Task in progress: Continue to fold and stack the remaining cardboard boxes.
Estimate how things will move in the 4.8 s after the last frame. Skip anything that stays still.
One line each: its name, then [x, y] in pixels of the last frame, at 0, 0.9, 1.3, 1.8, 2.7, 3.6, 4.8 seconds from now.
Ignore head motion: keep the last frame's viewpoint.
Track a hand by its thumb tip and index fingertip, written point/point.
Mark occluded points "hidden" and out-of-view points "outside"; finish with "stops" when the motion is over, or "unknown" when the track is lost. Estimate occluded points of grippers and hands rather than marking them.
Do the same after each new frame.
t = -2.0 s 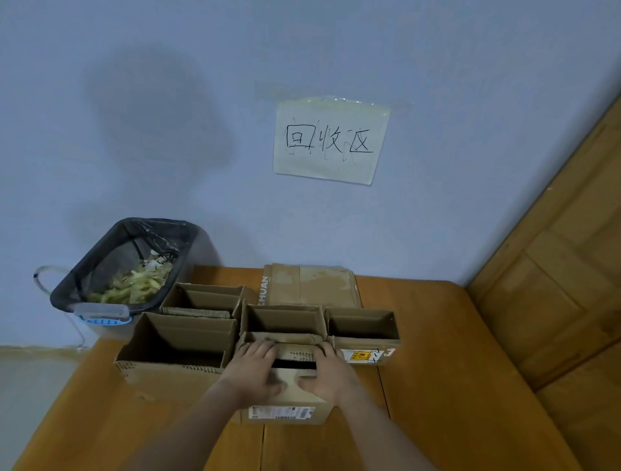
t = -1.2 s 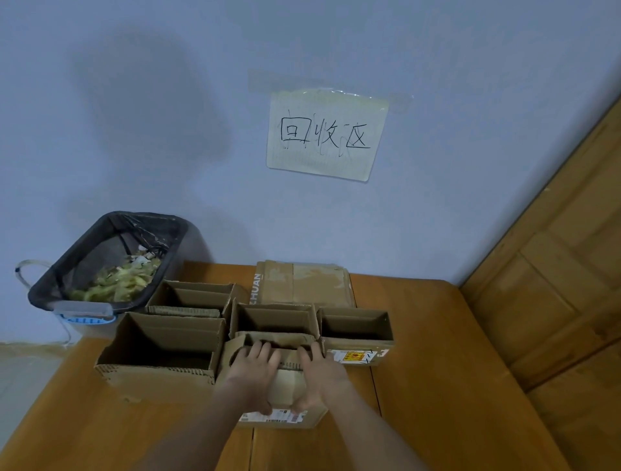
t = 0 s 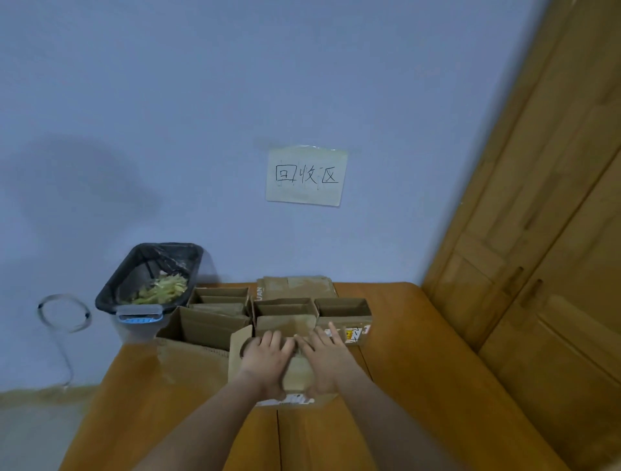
small cardboard box with white label: [285, 367] [221, 432] [202, 416] [217, 383] [162, 464] outside [149, 432]
left hand: [286, 386]/[291, 334] [215, 452]/[226, 384] [206, 441]/[206, 376] [206, 398]/[221, 349] outside/[173, 433] outside/[151, 426] [172, 431]/[214, 402]
right hand: [303, 391]/[297, 330] [236, 460]/[233, 379] [214, 445]/[216, 367] [226, 409]/[228, 346] outside/[181, 435] outside/[157, 424] [174, 435]/[209, 387]

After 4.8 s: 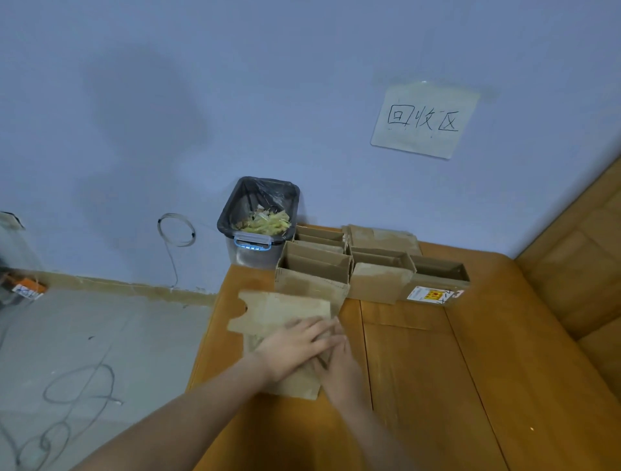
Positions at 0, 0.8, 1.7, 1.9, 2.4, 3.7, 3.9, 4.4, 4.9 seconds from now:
small cardboard box with white label: [286, 342] [277, 358] stops
left hand: [305, 346]/[343, 331] [301, 369]/[297, 325] [302, 376]/[297, 334] [302, 377]/[296, 335] [298, 381]/[292, 336] stops
right hand: [306, 349]/[331, 317] [315, 363]/[311, 336] [310, 363]/[300, 353] [305, 364]/[301, 356] [306, 368]/[298, 353] [315, 367]/[306, 358] [296, 376]/[286, 348] [313, 383]/[299, 368] [301, 371]/[290, 355]

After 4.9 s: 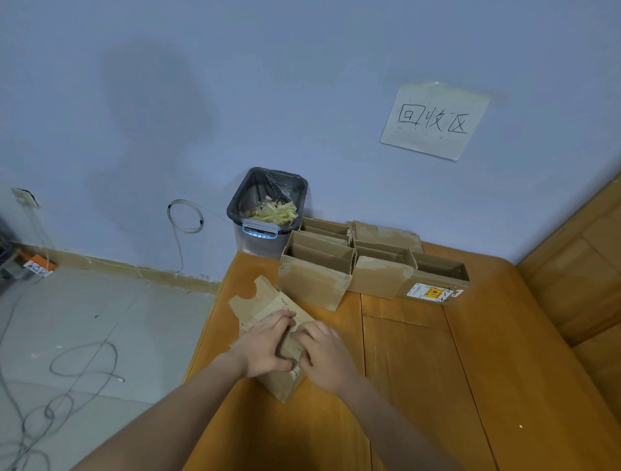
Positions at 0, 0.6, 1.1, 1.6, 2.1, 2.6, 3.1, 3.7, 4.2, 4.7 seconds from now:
small cardboard box with white label: [280, 340] [280, 340] [283, 338] [318, 360] [320, 367] [314, 370] [313, 373] [299, 372] [313, 373] [316, 372]
strip of yellowish packing tape: hidden hidden hidden hidden hidden [305, 349] [300, 354] [282, 356] [292, 353] [291, 350]
left hand: [298, 362]/[295, 320] [298, 364]/[295, 321] [303, 355]/[296, 312] [331, 347]/[342, 303] [313, 345]/[327, 316] [276, 361]/[286, 337] [292, 399]/[285, 335] [270, 391]/[271, 332] [283, 390]/[287, 333] [284, 390]/[287, 333]
right hand: [301, 350]/[291, 335] [305, 347]/[300, 348] [320, 347]/[319, 344] [336, 316]/[334, 321] [326, 331]/[322, 332] [307, 351]/[310, 353] [295, 353]/[305, 353] [282, 358]/[287, 357] [303, 351]/[290, 342] [297, 348]/[290, 339]

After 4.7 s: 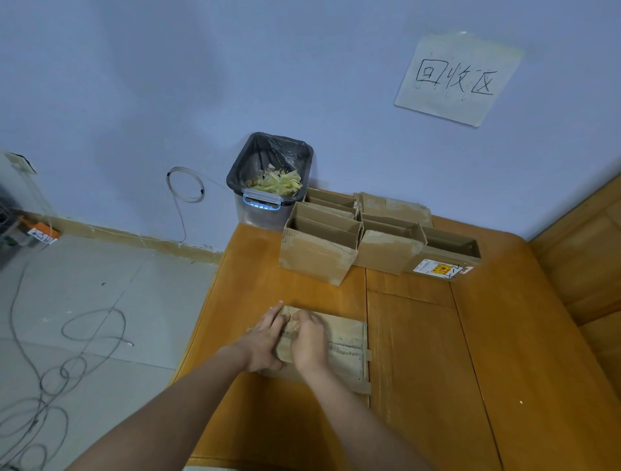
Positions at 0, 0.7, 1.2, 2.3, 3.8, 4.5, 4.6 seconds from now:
strip of yellowish packing tape: [293, 325] [299, 331] [288, 334] [300, 337] hidden [329, 345] [334, 345]
left hand: [286, 364]/[289, 309] [285, 365]/[289, 309] [284, 364]/[286, 307] [284, 366]/[288, 306] [316, 371]/[306, 301] [307, 371]/[304, 306] [308, 372]/[305, 305]
right hand: [300, 324]/[293, 315] [309, 319]/[309, 317] [289, 324]/[299, 317] [306, 329]/[292, 315] [305, 364]/[299, 330] [342, 374]/[331, 346] [348, 376]/[336, 346]

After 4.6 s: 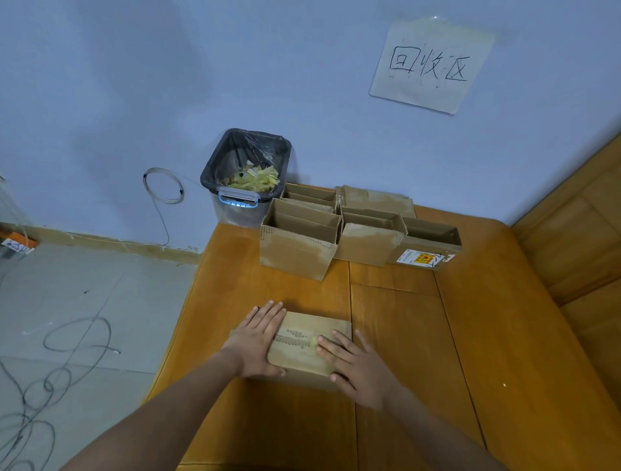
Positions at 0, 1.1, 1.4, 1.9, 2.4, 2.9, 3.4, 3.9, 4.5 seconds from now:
small cardboard box with white label: [301, 349] [306, 348] [307, 350] [302, 348] [280, 333] [285, 333] [291, 329] [296, 331] [295, 332]
strip of yellowish packing tape: [314, 342] [330, 344] [343, 343] [347, 345] [344, 337] [341, 328] [338, 320] [342, 327] [343, 333]
left hand: [289, 370]/[284, 303] [288, 367]/[284, 303] [289, 368]/[284, 303] [282, 365]/[280, 301] [267, 351]/[263, 289] [265, 350]/[259, 292] [272, 345]/[262, 289] [276, 349]/[266, 290] [278, 351]/[268, 291]
right hand: [328, 372]/[317, 343] [341, 376]/[330, 341] [355, 383]/[347, 347] [359, 387]/[354, 358] [307, 335]/[303, 302] [323, 348]/[328, 308] [341, 356]/[342, 320] [351, 354]/[348, 322] [345, 351]/[342, 323]

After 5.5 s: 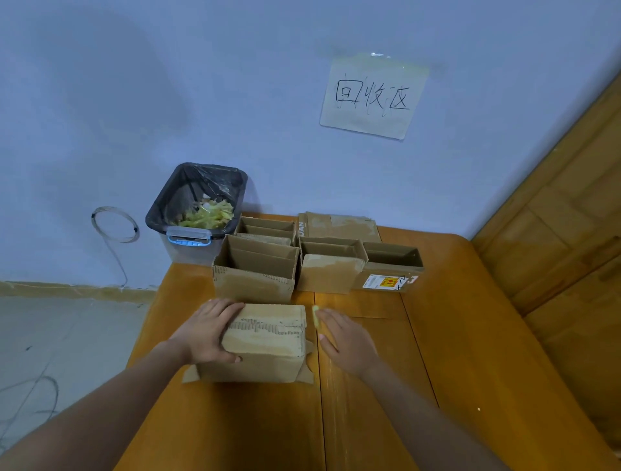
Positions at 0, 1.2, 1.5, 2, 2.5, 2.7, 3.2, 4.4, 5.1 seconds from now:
small cardboard box with white label: [257, 343] [238, 313] [234, 309] [234, 309] [235, 317] [233, 323] [246, 356] [250, 370] [242, 380]
strip of yellowish packing tape: [315, 316] [222, 216] [212, 201] [205, 213] hidden hidden hidden hidden hidden
left hand: [244, 359]/[244, 300] [246, 325]/[254, 282] [246, 320]/[255, 280] [245, 322]/[254, 280] [247, 334]/[254, 286] [245, 341]/[254, 292] [259, 372]/[259, 316] [242, 357]/[235, 326] [251, 408]/[235, 336]
right hand: [319, 331]/[315, 307] [232, 218]/[224, 209] [218, 205]/[214, 199] [209, 209]/[215, 219] [233, 223]/[236, 227] [241, 248]/[243, 249] [261, 312]/[260, 298] [266, 359]/[259, 332] [253, 399]/[247, 366]

